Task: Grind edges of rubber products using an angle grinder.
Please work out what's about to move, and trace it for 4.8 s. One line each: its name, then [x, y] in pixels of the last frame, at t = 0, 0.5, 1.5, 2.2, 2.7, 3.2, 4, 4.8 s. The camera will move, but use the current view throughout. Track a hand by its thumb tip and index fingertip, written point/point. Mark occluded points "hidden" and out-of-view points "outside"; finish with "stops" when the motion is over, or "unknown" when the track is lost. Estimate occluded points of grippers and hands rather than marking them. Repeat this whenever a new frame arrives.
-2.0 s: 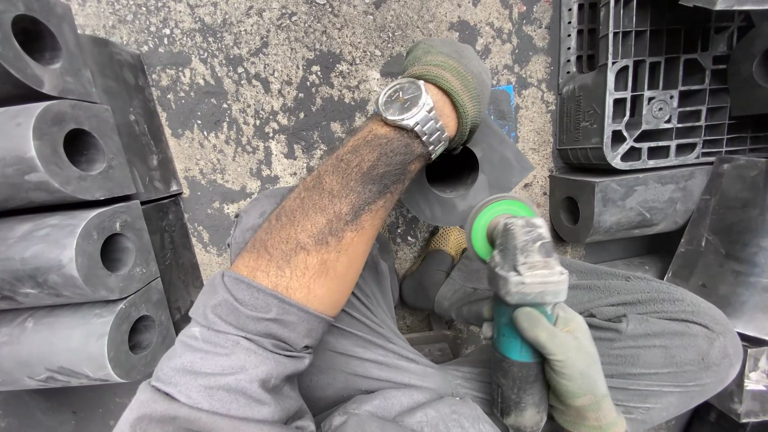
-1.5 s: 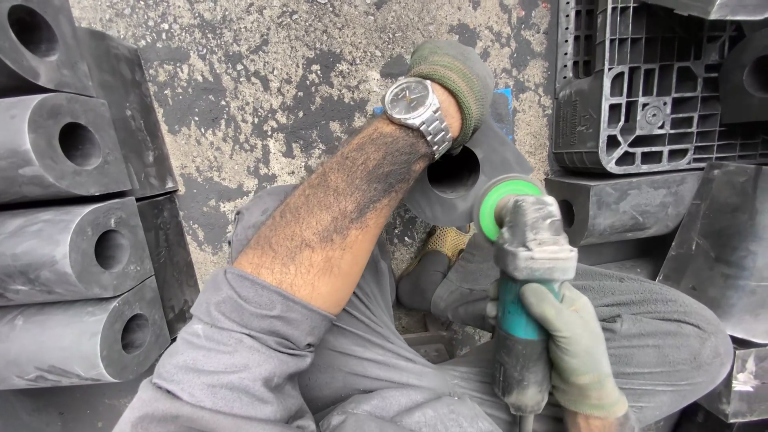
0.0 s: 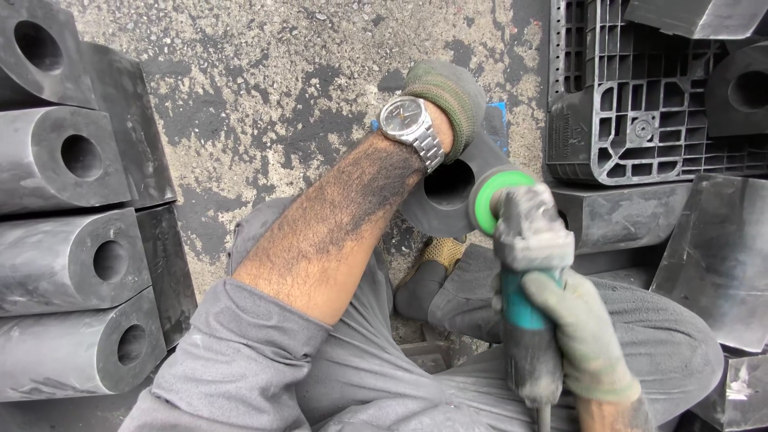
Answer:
teal angle grinder with green disc: [529, 274] [530, 287] [546, 274] [621, 274] [614, 303] [622, 318] [581, 305] [402, 211]
black D-shaped rubber block with bore: [454, 184] [457, 186] [453, 183] [458, 180] [457, 161] [467, 173] [448, 171] [452, 167]
left hand: [459, 123]/[453, 107] [456, 122]/[452, 107] [458, 114]/[450, 105] [456, 137]/[429, 120] [484, 226]/[447, 195] [461, 151]/[423, 153] [392, 140]/[373, 155] [393, 189]/[372, 165]
right hand: [525, 285]/[502, 283] [526, 294]/[506, 291] [546, 281]/[519, 274] [652, 279]/[605, 251] [646, 296]/[588, 286] [652, 316]/[594, 300] [603, 311]/[562, 285] [385, 204]/[388, 203]

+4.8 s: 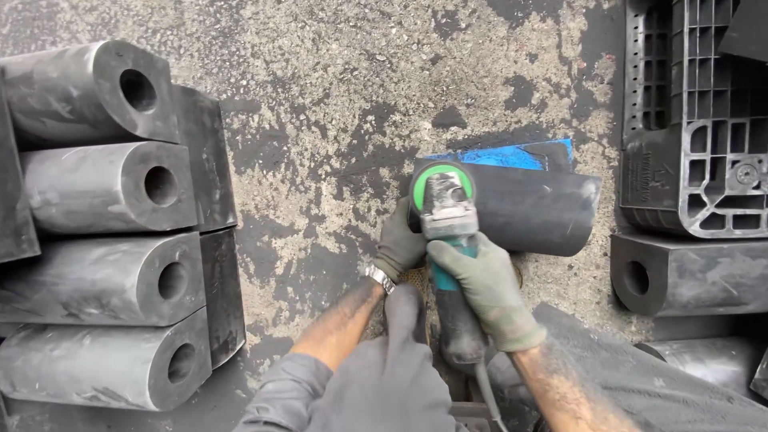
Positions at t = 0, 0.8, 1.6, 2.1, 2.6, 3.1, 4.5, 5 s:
teal angle grinder with green disc: [452, 254] [411, 232] [475, 233] [470, 239] [563, 244] [576, 246] [677, 265] [655, 278]
black D-shaped rubber block with bore: [506, 209] [497, 213] [492, 210] [486, 209] [470, 209] [470, 203] [365, 211] [335, 199]
left hand: [442, 226]/[422, 199] [394, 214]/[416, 208] [438, 242]/[408, 206] [438, 240]/[411, 204] [436, 239]/[411, 199] [432, 232]/[406, 192] [410, 266]/[382, 239] [392, 213]/[356, 215]
right hand: [436, 247]/[438, 244] [393, 227]/[397, 226] [465, 222]/[459, 226] [466, 227]/[460, 230] [565, 226]/[551, 225] [586, 226]/[563, 227] [730, 256]/[680, 233] [707, 260]/[655, 238]

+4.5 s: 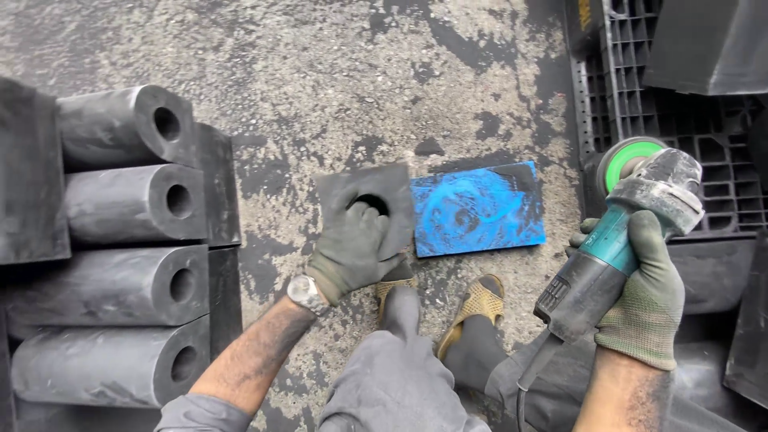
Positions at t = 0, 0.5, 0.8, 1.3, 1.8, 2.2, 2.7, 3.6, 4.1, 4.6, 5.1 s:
teal angle grinder with green disc: [618, 234] [601, 245] [626, 239] [647, 257] [677, 268] [706, 286] [652, 357] [502, 343] [532, 356] [530, 353] [523, 353]
black D-shaped rubber block with bore: [366, 214] [339, 206] [331, 174] [505, 224] [503, 204] [508, 205] [503, 214] stops
left hand: [404, 255]/[380, 233] [388, 212]/[358, 216] [364, 176]/[328, 178] [519, 257]/[516, 266] [498, 264]/[488, 237] [498, 261]/[498, 228] outside/[492, 398] [494, 391]/[492, 363] [522, 415]/[510, 381] [525, 427]/[525, 393] [523, 425]/[528, 395]
right hand: [650, 218]/[618, 211] [632, 221]/[599, 215] [662, 227]/[618, 217] [698, 255]/[641, 241] [741, 258]/[668, 240] outside/[695, 248] [700, 360]/[636, 315] [498, 343]/[489, 332] [531, 350]/[516, 343] stops

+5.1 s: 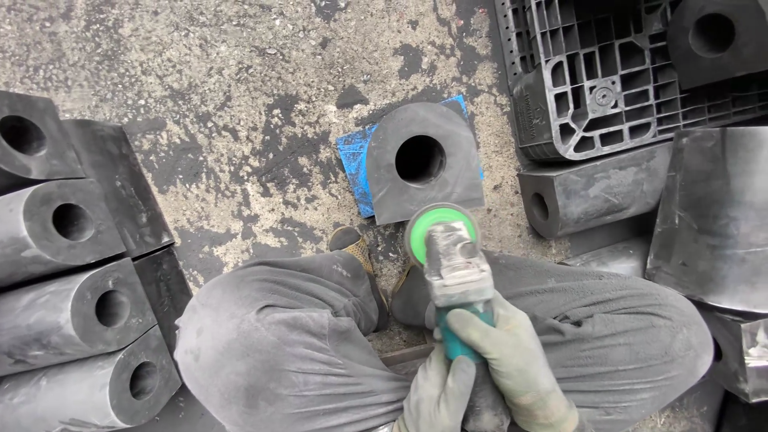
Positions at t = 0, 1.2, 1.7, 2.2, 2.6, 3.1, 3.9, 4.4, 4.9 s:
teal angle grinder with green disc: [463, 310] [494, 296] [488, 288] [489, 293] [473, 279] [482, 276] [489, 280] [490, 307] [451, 302]
left hand: [474, 375]/[474, 348] [483, 350]/[472, 324] [479, 351]/[479, 329] [475, 341]/[467, 323] [463, 337]/[464, 318] [472, 332]/[473, 314] [481, 340]/[477, 331] [493, 364]/[475, 351] [461, 355]/[455, 349]
right hand: [464, 310]/[452, 299] [483, 288]/[466, 283] [478, 282]/[461, 279] [481, 285]/[462, 281] [464, 282]/[449, 276] [471, 277]/[457, 270] [483, 285]/[468, 278] [486, 311]/[470, 301] [448, 306]/[440, 293]

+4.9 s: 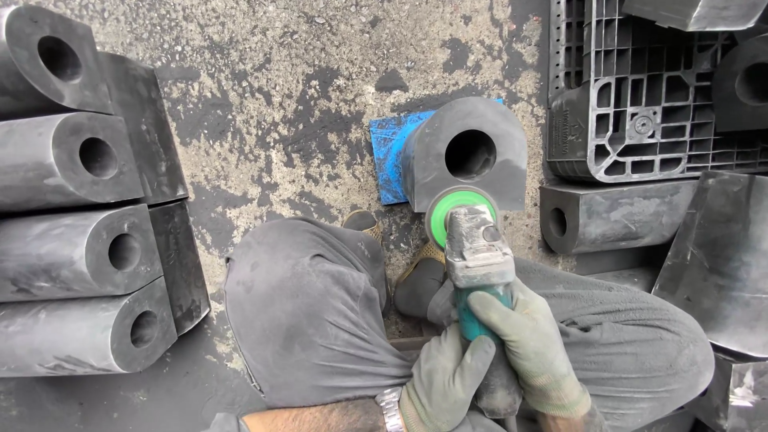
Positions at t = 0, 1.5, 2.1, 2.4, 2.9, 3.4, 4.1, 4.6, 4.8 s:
teal angle grinder with green disc: [482, 294] [495, 272] [518, 306] [501, 295] [581, 329] [511, 359] [504, 324] [493, 323] [529, 307]
black D-shaped rubber block with bore: [464, 156] [464, 156] [464, 156] [464, 156] [464, 156] [464, 181] stops
left hand: [489, 347]/[474, 342] [484, 319]/[478, 317] [505, 354]/[486, 339] [494, 342]/[477, 336] [467, 194]/[401, 151] [458, 160]/[482, 109] [492, 130]/[499, 115] stops
right hand: [482, 297]/[471, 284] [489, 274]/[478, 263] [517, 299]/[500, 288] [503, 294]/[488, 283] [609, 343]/[570, 305] [504, 359]/[491, 346] [494, 326]/[482, 316] [484, 325]/[472, 311] [523, 307]/[506, 294]

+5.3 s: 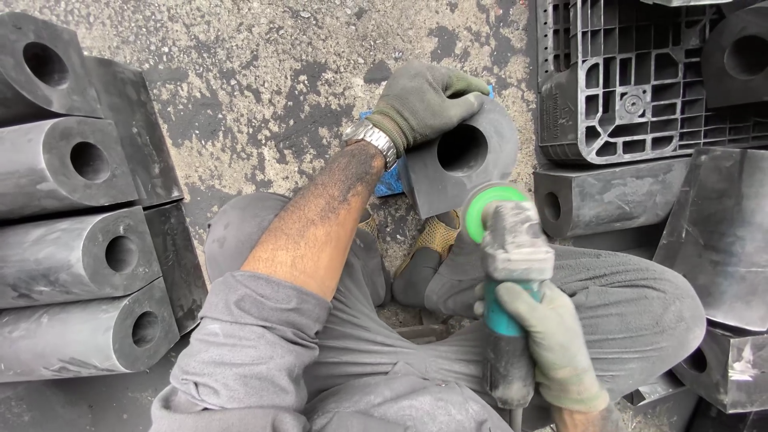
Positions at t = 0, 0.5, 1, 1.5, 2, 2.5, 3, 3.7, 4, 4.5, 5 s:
teal angle grinder with green disc: [512, 288] [510, 273] [520, 261] [525, 256] [521, 265] [522, 274] [522, 271] [485, 316] [505, 306] [489, 315] [482, 324]
black D-shaped rubber block with bore: [460, 154] [458, 153] [459, 153] [458, 155] [454, 158] [449, 165] stops
left hand: [477, 100]/[481, 89] [475, 98]/[480, 88] [476, 97]/[480, 90] [472, 96]/[477, 92] [473, 99]/[475, 96] [492, 109]/[475, 114] [492, 118]/[483, 113] stops
right hand: [500, 291]/[485, 285] [498, 275]/[485, 269] [511, 257]/[494, 252] [512, 255]/[498, 251] [508, 265]/[495, 259] [508, 278]/[497, 274] [512, 273]/[500, 274] [482, 316]/[473, 300] [495, 304]/[482, 297] [484, 314]/[473, 303] [481, 325]/[469, 316]

